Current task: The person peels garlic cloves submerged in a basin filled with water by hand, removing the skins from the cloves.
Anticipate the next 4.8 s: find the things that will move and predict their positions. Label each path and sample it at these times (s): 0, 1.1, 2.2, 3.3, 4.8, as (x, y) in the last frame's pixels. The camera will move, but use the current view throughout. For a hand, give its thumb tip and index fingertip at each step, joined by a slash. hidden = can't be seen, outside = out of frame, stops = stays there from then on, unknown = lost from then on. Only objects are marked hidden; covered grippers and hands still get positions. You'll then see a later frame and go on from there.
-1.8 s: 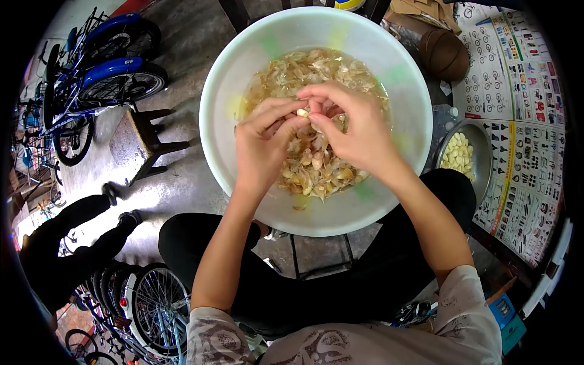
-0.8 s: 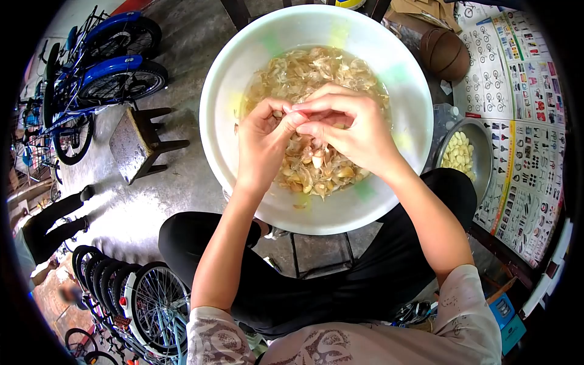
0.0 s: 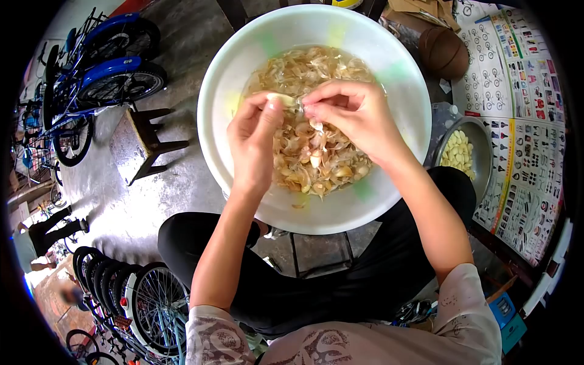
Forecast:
pale garlic clove: (281, 99) (268, 91) hidden hidden hidden
pale garlic clove: hidden hidden hidden (285, 95) (276, 107)
left hand: (281, 104)/(284, 100) (262, 95)/(266, 91) (263, 84)/(267, 93) (274, 101)/(272, 103) (273, 116)/(273, 102)
right hand: (311, 110)/(304, 101) (298, 100)/(294, 95) (348, 91)/(334, 84) (297, 96)/(288, 85) (317, 100)/(309, 95)

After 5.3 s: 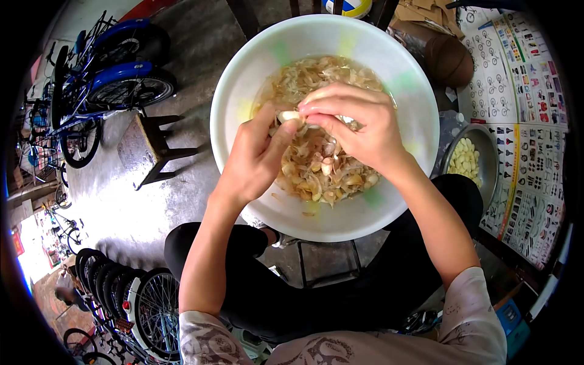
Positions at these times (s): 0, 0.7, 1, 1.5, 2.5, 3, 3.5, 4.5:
plump garlic clove: hidden hidden hidden hidden hidden (301, 120) (292, 117) (265, 104)
left hand: (291, 121)/(294, 121) (306, 134)/(299, 132) (302, 137)/(299, 131) (304, 135)/(304, 129) (295, 134)/(293, 137) (309, 124)/(311, 108) (298, 133)/(302, 101) (271, 101)/(283, 104)
right hand: (313, 115)/(306, 107) (324, 122)/(319, 121) (322, 132)/(315, 126) (323, 131)/(319, 120) (310, 124)/(311, 104) (319, 120)/(311, 105) (304, 129)/(301, 115) (323, 100)/(308, 97)

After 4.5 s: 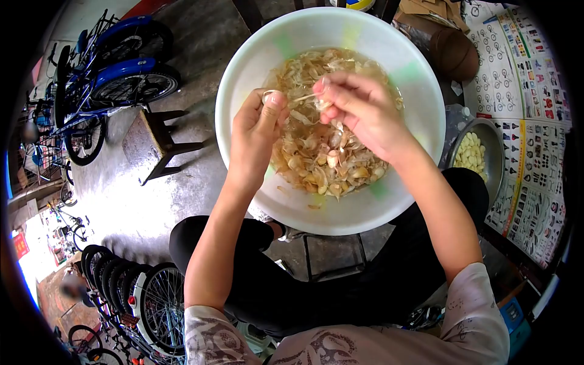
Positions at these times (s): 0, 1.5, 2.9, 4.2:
plump garlic clove: (270, 97) (296, 110) (301, 109) (291, 109)
left hand: (275, 93)/(287, 97) (294, 119)/(297, 104) (305, 113)/(300, 113) (296, 112)/(290, 100)
right hand: (328, 92)/(313, 89) (317, 109)/(313, 102) (313, 111)/(315, 105) (310, 116)/(306, 106)

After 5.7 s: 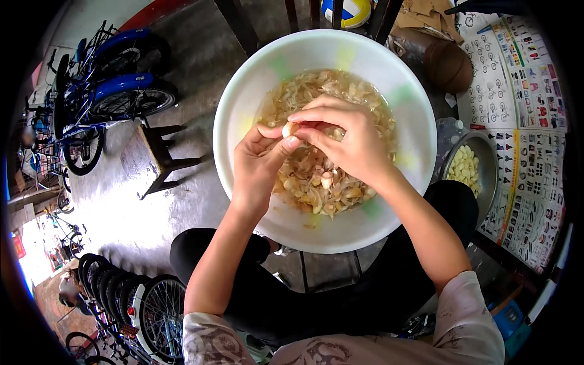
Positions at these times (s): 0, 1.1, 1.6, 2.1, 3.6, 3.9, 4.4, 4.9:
plump garlic clove: (289, 130) (284, 140) (288, 140) (280, 133) (273, 130) (283, 136) (290, 136) (287, 138)
left hand: (294, 137)/(290, 131) (297, 150)/(274, 132) (304, 154)/(289, 122) (289, 145)/(278, 128) (263, 129)/(272, 118) (277, 137)/(281, 128) (284, 138)/(283, 136) (284, 141)/(281, 138)
right hand: (303, 131)/(294, 115) (297, 143)/(288, 128) (301, 139)/(305, 134) (297, 138)/(287, 121) (308, 155)/(307, 145) (291, 169)/(291, 123) (309, 141)/(313, 139) (303, 145)/(310, 143)

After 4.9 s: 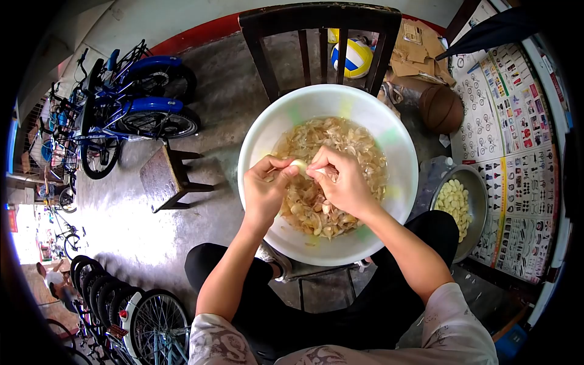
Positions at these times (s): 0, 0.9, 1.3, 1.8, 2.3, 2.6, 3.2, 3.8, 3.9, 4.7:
left hand: (295, 168)/(293, 166) (291, 164)/(290, 161) (298, 174)/(297, 165) (298, 173)/(292, 158) (300, 177)/(301, 161) (303, 174)/(294, 152) (299, 173)/(302, 166) (294, 166)/(294, 153) (291, 165)/(293, 153) (291, 166)/(295, 159)
right hand: (310, 171)/(314, 170) (306, 171)/(302, 155) (312, 167)/(308, 158) (314, 174)/(309, 166) (313, 175)/(312, 169) (312, 174)/(310, 164) (315, 173)/(309, 163) (313, 169)/(311, 170) (313, 170)/(311, 169) (313, 173)/(309, 162)

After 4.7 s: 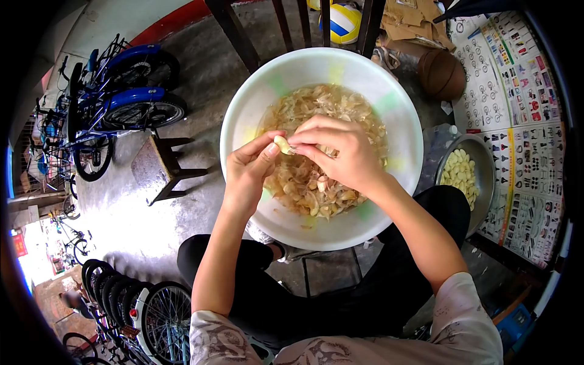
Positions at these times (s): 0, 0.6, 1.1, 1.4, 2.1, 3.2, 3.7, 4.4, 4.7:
plump garlic clove: (282, 144) (280, 144) (278, 142) (284, 145) (287, 142) (293, 145) (288, 150) (298, 153) (292, 149)
left hand: (275, 144)/(280, 134) (270, 143)/(280, 135) (266, 145)/(276, 133) (278, 152)/(278, 135) (283, 151)/(281, 133) (288, 151)/(288, 135) (281, 152)/(285, 146) (295, 162)/(293, 141) (292, 155)/(293, 145)
right hand: (299, 150)/(292, 137) (299, 151)/(299, 147) (297, 153)/(293, 143) (295, 150)/(293, 135) (306, 138)/(301, 130) (307, 139)/(304, 133) (304, 144)/(301, 134) stops

